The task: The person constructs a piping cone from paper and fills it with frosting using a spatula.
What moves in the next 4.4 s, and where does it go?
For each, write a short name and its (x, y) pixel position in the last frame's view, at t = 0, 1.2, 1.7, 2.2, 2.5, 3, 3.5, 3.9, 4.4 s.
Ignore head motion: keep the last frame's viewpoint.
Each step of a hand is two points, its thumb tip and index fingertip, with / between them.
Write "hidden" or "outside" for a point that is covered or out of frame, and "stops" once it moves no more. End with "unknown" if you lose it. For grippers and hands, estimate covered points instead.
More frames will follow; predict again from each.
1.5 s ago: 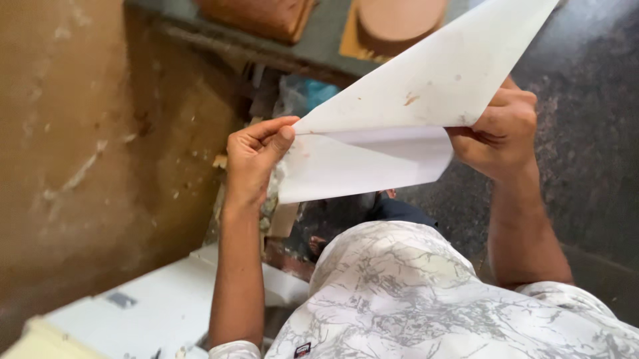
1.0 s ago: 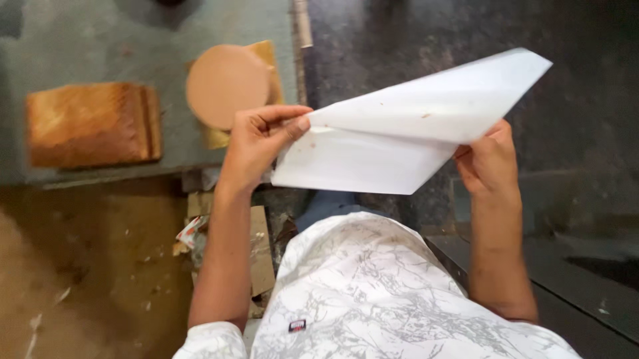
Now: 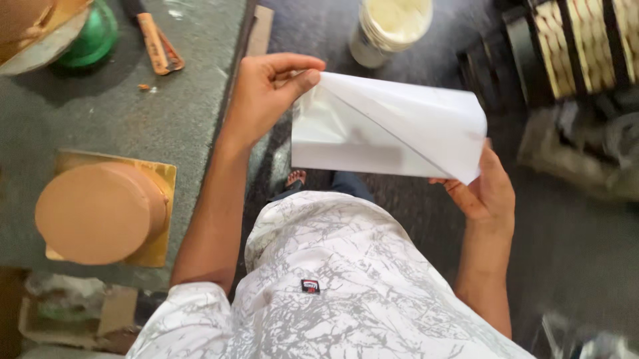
white paper piping cone: (389, 125) (222, 78) (234, 72) outside outside outside outside outside (213, 30)
left hand: (316, 75)/(319, 63) (137, 165)/(133, 148) (167, 157)/(156, 140) (256, 59)/(239, 57) (272, 51)/(231, 53) (228, 34)/(192, 31) (255, 57)/(221, 49) (218, 77)/(188, 71) (227, 94)/(202, 89)
right hand: (492, 140)/(453, 132) (254, 26)/(238, 8) (229, 38)/(205, 40) outside outside outside outside outside (243, 22)/(219, 52)

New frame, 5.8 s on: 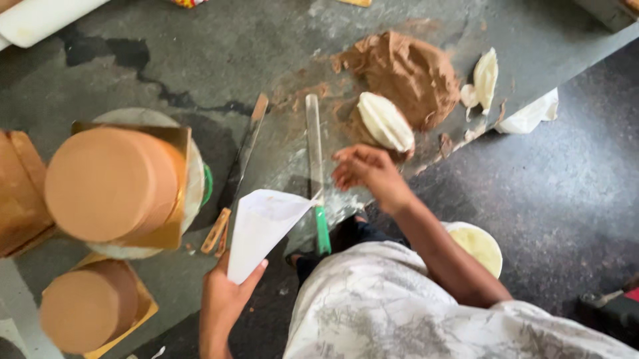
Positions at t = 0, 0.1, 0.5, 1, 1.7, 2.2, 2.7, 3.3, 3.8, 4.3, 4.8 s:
white paper piping cone: (260, 227) (268, 219) (273, 220) (273, 215) (268, 210) (278, 196) (293, 182) (274, 196) (232, 231) (217, 241) (252, 251)
green-handled spatula: (316, 175) (316, 175) (316, 175) (316, 175) (316, 175) (316, 175) (316, 175) (316, 175) (316, 175) (299, 179) (349, 183)
left hand: (264, 262)/(250, 249) (269, 254)/(255, 244) (276, 255)/(261, 245) (274, 252)/(259, 243) (271, 244)/(259, 238) (281, 233)/(264, 226) (294, 222)/(277, 214) (277, 237)/(258, 232) (242, 273)/(225, 270) (215, 285)/(199, 259) (229, 289)/(227, 265)
right hand: (347, 153)/(337, 156) (349, 157)/(339, 160) (363, 140)/(355, 144) (361, 137)/(349, 144) (360, 136)/(346, 149) (386, 127)/(372, 138) (410, 116)/(396, 126) (391, 119)/(378, 130) (329, 147)/(322, 158) (298, 233)/(303, 204) (354, 217)/(355, 203)

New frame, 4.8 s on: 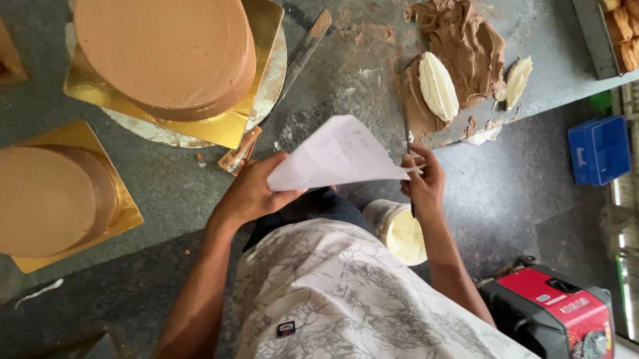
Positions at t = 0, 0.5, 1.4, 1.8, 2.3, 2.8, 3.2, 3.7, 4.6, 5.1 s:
white paper piping cone: (334, 158) (342, 122) (378, 119) (357, 131) (315, 157) (332, 164) (363, 178) (401, 197) (486, 172) (464, 157)
green-handled spatula: (407, 130) (426, 135) (452, 134) (438, 146) (414, 177) (441, 187) (462, 160) (483, 154) (637, 146) (538, 75)
large dollop of white frosting: (437, 87) (437, 87) (437, 87) (425, 99) (390, 139) (400, 176) (389, 180) (432, 203) (511, 195) (492, 161)
left hand: (301, 191)/(296, 167) (328, 164)/(322, 139) (373, 153)/(364, 133) (345, 161)/(332, 145) (286, 173)/(281, 152) (293, 167)/(296, 150) (328, 187)/(330, 160) (364, 244)/(395, 194) (458, 236)/(469, 144) (440, 228)/(447, 130)
right hand: (406, 162)/(408, 150) (443, 169)/(436, 169) (454, 163)/(457, 144) (439, 161)/(440, 144) (425, 191)/(419, 178) (470, 199)/(453, 185) (501, 166)/(472, 141) (522, 147)/(484, 134) (602, 159)/(568, 148) (525, 145)/(518, 130)

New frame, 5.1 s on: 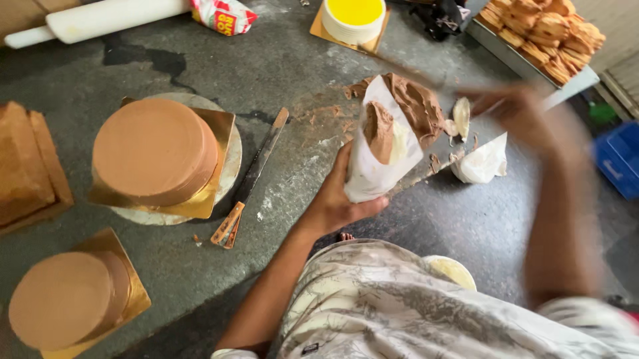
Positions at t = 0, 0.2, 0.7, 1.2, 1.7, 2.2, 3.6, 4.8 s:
white paper piping cone: (379, 148) (365, 143) (317, 157) (342, 160) (349, 167) (340, 176) (338, 183) (316, 156)
green-handled spatula: (434, 84) (409, 172) (380, 177) (308, 160) stops
large dollop of white frosting: (398, 142) (384, 138) (317, 130) (345, 123) (359, 123) (343, 137) hidden hidden
left hand: (385, 205)/(365, 136) (374, 202)/(351, 138) (347, 187)/(310, 143) (361, 195)/(362, 170) (364, 194)/(363, 169) (348, 197)/(357, 171) (365, 206)/(329, 138) (346, 175)/(300, 125)
right hand: (464, 135)/(450, 126) (407, 163)/(400, 147) (393, 206)/(384, 193) (387, 145)/(352, 136) (418, 101)/(345, 96) (384, 139)/(346, 113) (337, 157)/(324, 147) (313, 119)/(294, 117)

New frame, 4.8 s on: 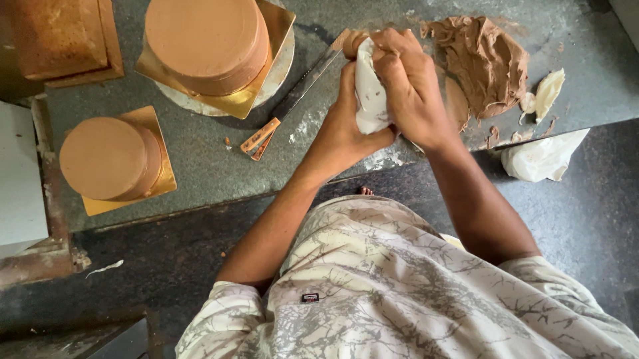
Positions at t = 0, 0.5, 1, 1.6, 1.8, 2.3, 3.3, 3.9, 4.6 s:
white paper piping cone: (372, 98) (357, 103) (400, 118) (391, 119) (390, 119) (403, 124) (393, 119) (405, 113) (399, 118)
left hand: (395, 132)/(367, 58) (392, 131)/(354, 69) (367, 122)/(410, 112) (404, 135)/(415, 125) (400, 135)/(415, 120) (397, 153)/(418, 140) (413, 158)/(419, 131) (421, 153)/(419, 144) (420, 154)/(416, 146)
right hand: (386, 51)/(365, 44) (372, 57)/(354, 64) (460, 15)/(419, 35) (438, 39)/(393, 42) (431, 37)/(391, 47) (445, 33)/(412, 56) (429, 36)/(410, 58) (440, 32)/(427, 43) (435, 32)/(415, 51)

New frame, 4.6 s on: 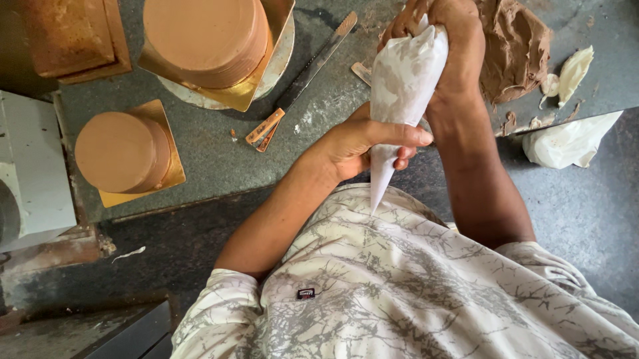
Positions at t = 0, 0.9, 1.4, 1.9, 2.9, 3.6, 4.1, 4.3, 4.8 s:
white paper piping cone: (401, 100) (359, 83) (333, 84) (321, 88) (305, 70) (324, 79) (340, 78) (340, 76) (308, 76)
left hand: (423, 139)/(421, 130) (365, 124)/(389, 90) (330, 107)/(357, 76) (298, 121)/(339, 62) (286, 93)/(310, 36) (325, 104)/(334, 45) (331, 110)/(344, 50) (338, 110)/(347, 53) (317, 86)/(323, 58)

